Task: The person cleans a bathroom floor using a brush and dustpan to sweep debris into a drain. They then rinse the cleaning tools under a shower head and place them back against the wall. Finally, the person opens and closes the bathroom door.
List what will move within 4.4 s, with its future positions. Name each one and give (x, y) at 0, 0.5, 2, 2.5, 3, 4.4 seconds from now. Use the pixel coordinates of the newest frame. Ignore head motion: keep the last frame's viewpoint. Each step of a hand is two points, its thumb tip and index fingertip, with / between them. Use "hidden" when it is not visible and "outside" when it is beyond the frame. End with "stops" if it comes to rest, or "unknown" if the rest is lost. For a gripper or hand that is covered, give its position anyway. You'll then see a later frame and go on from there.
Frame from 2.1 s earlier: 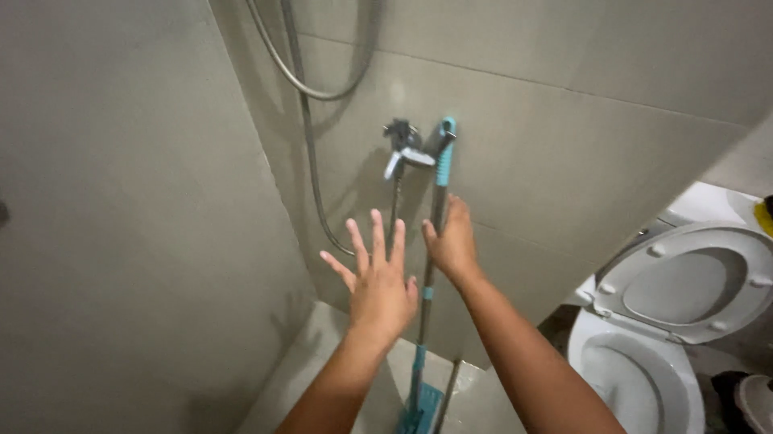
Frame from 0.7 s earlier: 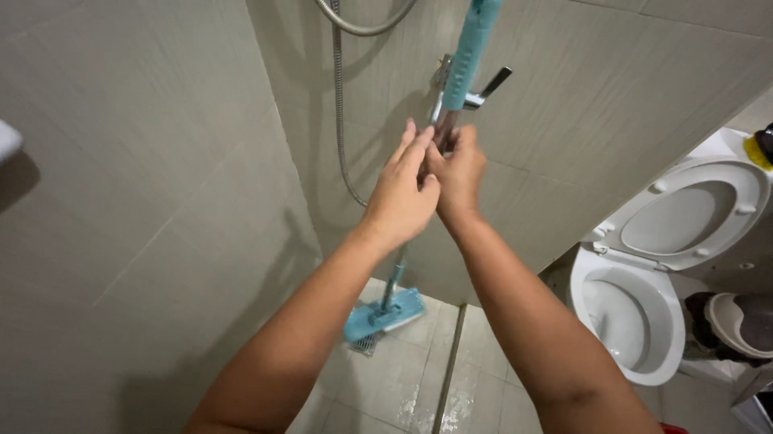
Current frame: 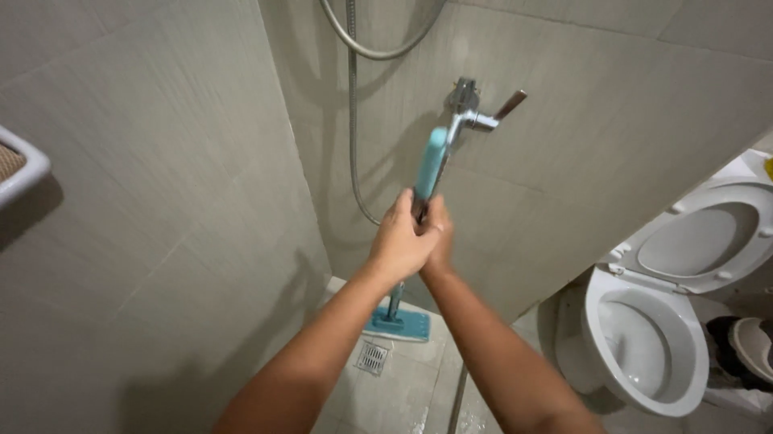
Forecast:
teal flat mop with metal pole: (419, 211) (388, 208) (379, 231) (378, 212) (370, 184) (417, 251)
chrome faucet lever: (464, 89) (464, 89) (444, 103) (489, 84) stops
left hand: (440, 222)/(420, 195) (407, 177)/(393, 178) (389, 197)/(382, 208) (388, 174)/(383, 186) (380, 180)/(375, 181) (420, 256)/(401, 242)
right hand: (415, 208)/(426, 208) (415, 206)/(419, 182) (443, 101)/(432, 90) (382, 204)/(379, 208) (382, 174)/(367, 187) (402, 252)/(418, 256)

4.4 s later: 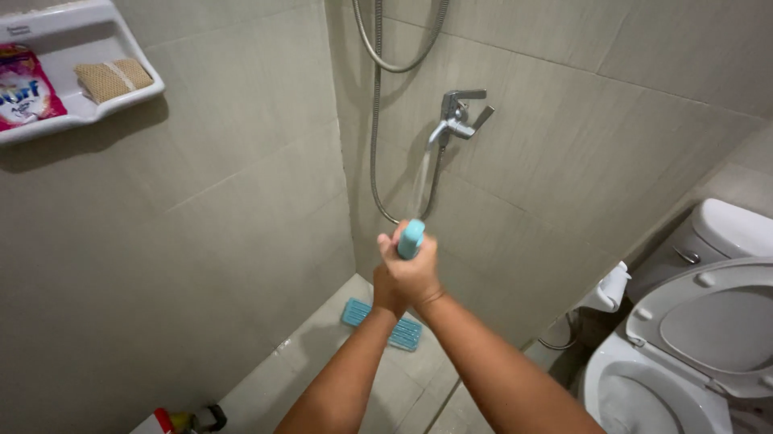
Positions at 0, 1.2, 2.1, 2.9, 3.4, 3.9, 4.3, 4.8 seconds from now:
teal flat mop with metal pole: (407, 251) (417, 258) (422, 254) (404, 276) (402, 268) (382, 282) (390, 278) (399, 269)
left hand: (418, 262)/(404, 247) (430, 273)/(426, 262) (426, 280)/(427, 268) (413, 300)/(417, 283) (409, 286)/(408, 275) (390, 274)/(401, 279) (414, 285)/(418, 288) (414, 282)/(416, 276)
right hand: (381, 239)/(395, 246) (399, 261)/(415, 260) (402, 251)/(425, 261) (378, 276)/(399, 283) (375, 267)/(395, 277) (358, 277)/(380, 284) (370, 258)/(390, 272) (378, 261)/(393, 266)

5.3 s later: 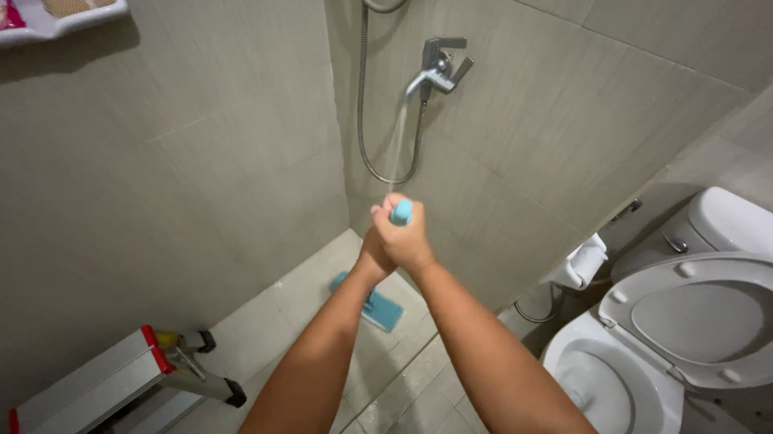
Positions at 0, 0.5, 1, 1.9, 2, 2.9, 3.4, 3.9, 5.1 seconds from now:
teal flat mop with metal pole: (399, 221) (400, 187) (369, 220) (346, 240) (343, 238) (300, 292) (190, 323) (153, 339) (191, 386)
left hand: (405, 241)/(406, 227) (407, 214)/(405, 202) (393, 235)/(385, 210) (367, 251)/(367, 232) (364, 250)/(364, 234) (313, 310)/(310, 301) (217, 344)/(220, 330) (203, 345)/(195, 336) (223, 350)/(223, 338)
right hand: (374, 210)/(392, 224) (370, 178)/(393, 197) (341, 211)/(361, 223) (306, 245)/(335, 249) (295, 241)/(326, 251) (207, 356)/(263, 368) (84, 375)/(126, 386) (80, 357)/(109, 367) (128, 402)/(139, 399)

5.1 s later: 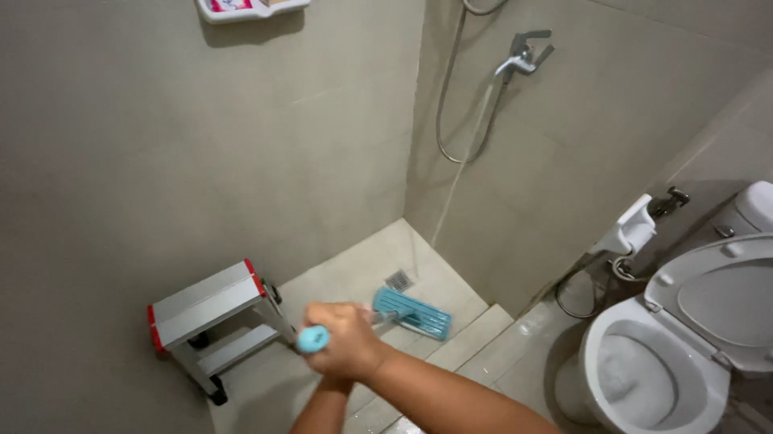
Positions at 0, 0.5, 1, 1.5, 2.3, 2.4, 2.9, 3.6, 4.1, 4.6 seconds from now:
teal flat mop with metal pole: (338, 334) (302, 301) (322, 281) (324, 261) (387, 251) (406, 234) (464, 235) (450, 190) (455, 186) (480, 170)
left hand: (354, 312)/(352, 302) (312, 290)/(323, 289) (326, 281)/(315, 287) (336, 259)/(327, 266) (398, 258)/(393, 249) (420, 253)/(405, 239) (470, 248)/(459, 235) (461, 207)/(453, 192) (466, 202)/(459, 185) (486, 188)/(481, 174)
right hand: (304, 334)/(315, 331) (268, 286)/(287, 297) (271, 294)/(268, 287) (273, 260)/(277, 257) (367, 234)/(380, 240) (394, 217)/(409, 223) (460, 222)/(475, 225) (439, 172)/(454, 179) (439, 170)/(454, 175) (468, 153)/(480, 161)

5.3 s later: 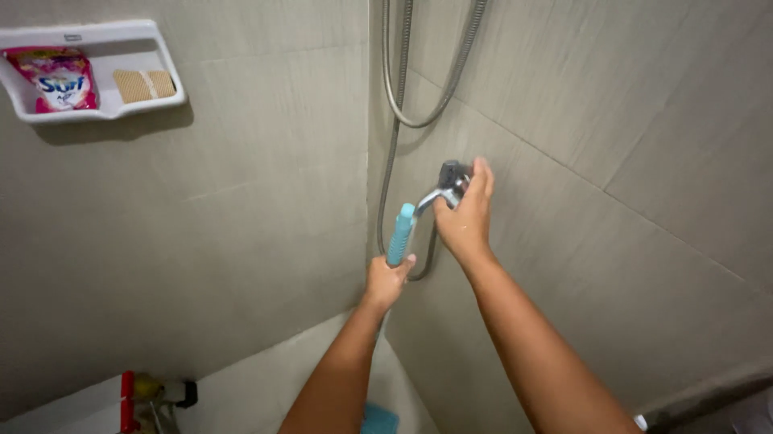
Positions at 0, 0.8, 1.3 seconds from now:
teal flat mop with metal pole: (394, 262) (395, 226) (384, 238)
chrome faucet lever: (464, 170) (437, 160) (438, 157)
left hand: (412, 257)/(402, 273) (412, 224)/(413, 232) (400, 234)/(402, 238)
right hand: (441, 197)/(479, 157) (429, 212)/(431, 170) (391, 214)/(395, 182)

